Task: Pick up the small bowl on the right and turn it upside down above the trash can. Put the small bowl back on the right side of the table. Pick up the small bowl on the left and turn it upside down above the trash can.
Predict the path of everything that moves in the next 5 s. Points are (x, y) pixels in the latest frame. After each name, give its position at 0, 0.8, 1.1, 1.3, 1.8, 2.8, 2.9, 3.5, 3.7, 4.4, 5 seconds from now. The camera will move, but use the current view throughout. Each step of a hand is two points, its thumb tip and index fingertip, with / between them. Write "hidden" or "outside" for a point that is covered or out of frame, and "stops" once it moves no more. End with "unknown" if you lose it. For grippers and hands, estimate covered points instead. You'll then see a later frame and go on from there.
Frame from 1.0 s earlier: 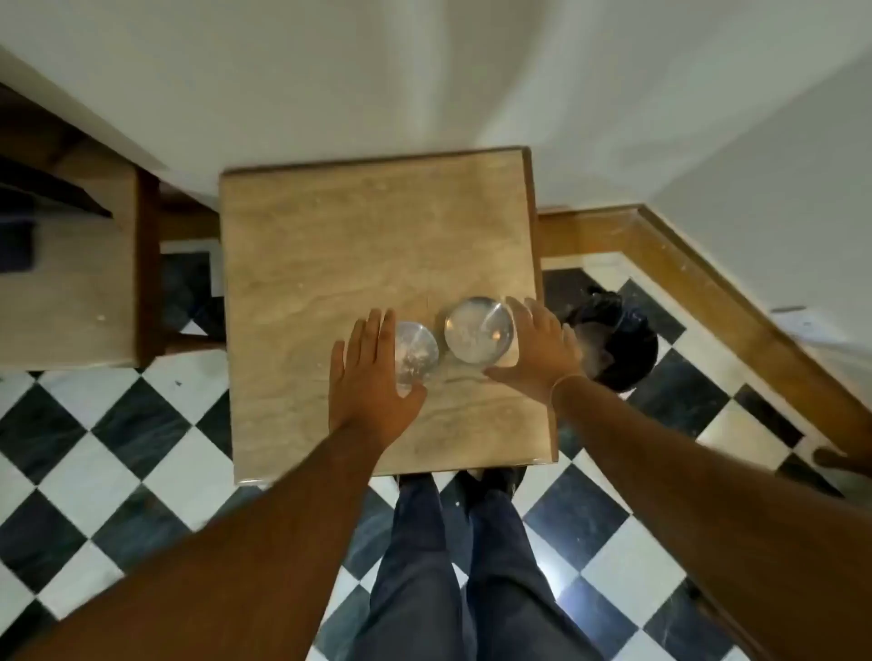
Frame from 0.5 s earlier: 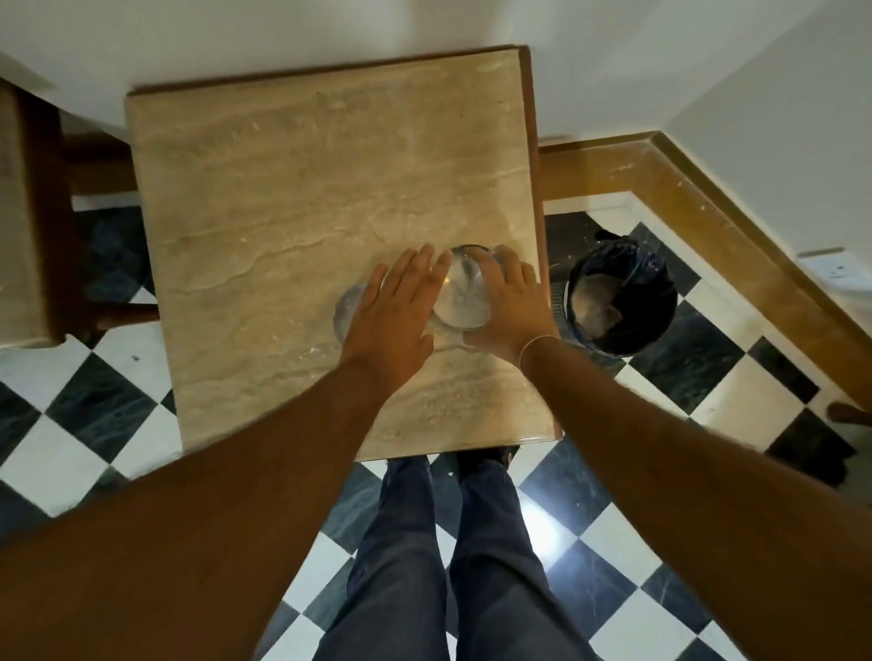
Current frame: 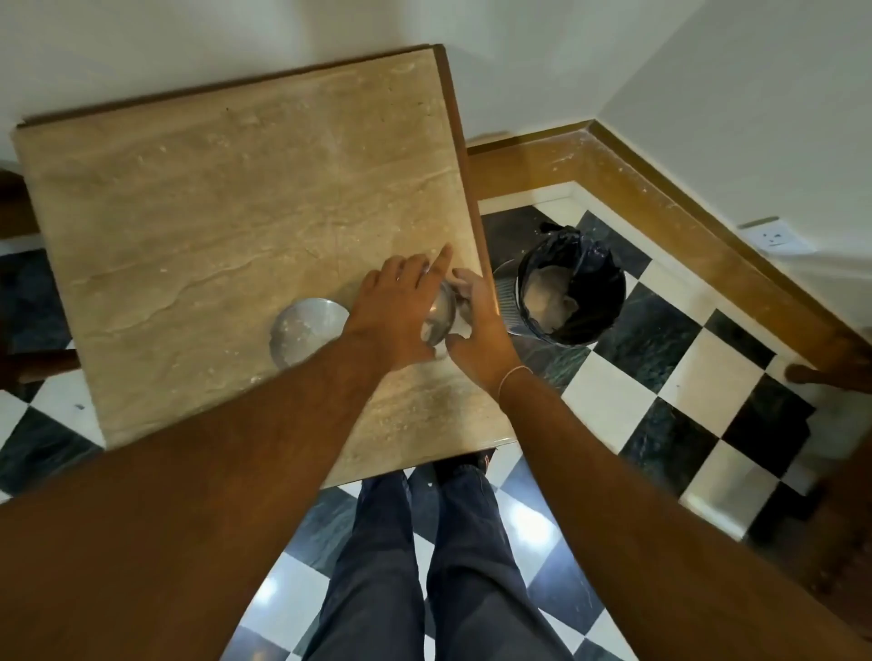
small steel bowl: (433, 312) (639, 299) (617, 272) (611, 263) (606, 251) (599, 288) (609, 271) (452, 303) (438, 312) (421, 320) (418, 319)
left hand: (443, 351)/(444, 244) (481, 348)/(446, 268) (397, 407)/(384, 345) (377, 409)/(365, 354) (368, 413)/(365, 357) (348, 420)/(348, 365) (343, 420)/(342, 366) (311, 437)/(285, 374) (300, 410)/(253, 353) (300, 368)/(246, 309) (304, 399)/(229, 320)
right hand: (442, 340)/(453, 279) (651, 265)/(657, 260) (578, 263)/(631, 243) (573, 256)/(629, 235) (559, 268)/(620, 237) (619, 247)/(618, 265) (647, 243)/(618, 247) (468, 256)/(471, 294) (459, 270)/(458, 291) (440, 284)/(438, 287) (310, 402)/(279, 306)

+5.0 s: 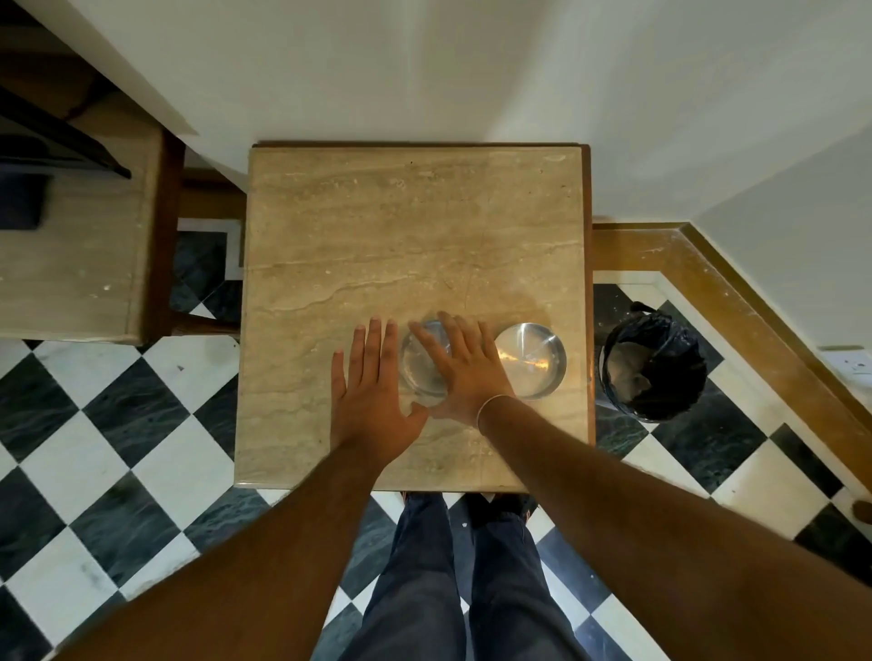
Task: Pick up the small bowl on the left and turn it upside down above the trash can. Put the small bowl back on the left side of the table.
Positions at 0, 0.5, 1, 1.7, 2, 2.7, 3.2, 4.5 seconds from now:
small steel bowl: (433, 358) (427, 353) (478, 367) (679, 387) (769, 369) (706, 334) (674, 364) (437, 355)
left hand: (421, 403)/(387, 324) (397, 358)/(385, 330) (434, 360)/(435, 346) (458, 379)/(438, 348) (455, 379)/(430, 338) (464, 380)/(438, 338) (461, 380)/(433, 339) (471, 390)/(432, 310)
right hand: (419, 409)/(417, 322) (420, 402)/(420, 321) (525, 328)/(493, 338) (732, 376)/(689, 358) (735, 361)/(808, 343) (675, 335)/(737, 315) (654, 347)/(718, 332) (546, 324)/(560, 309)

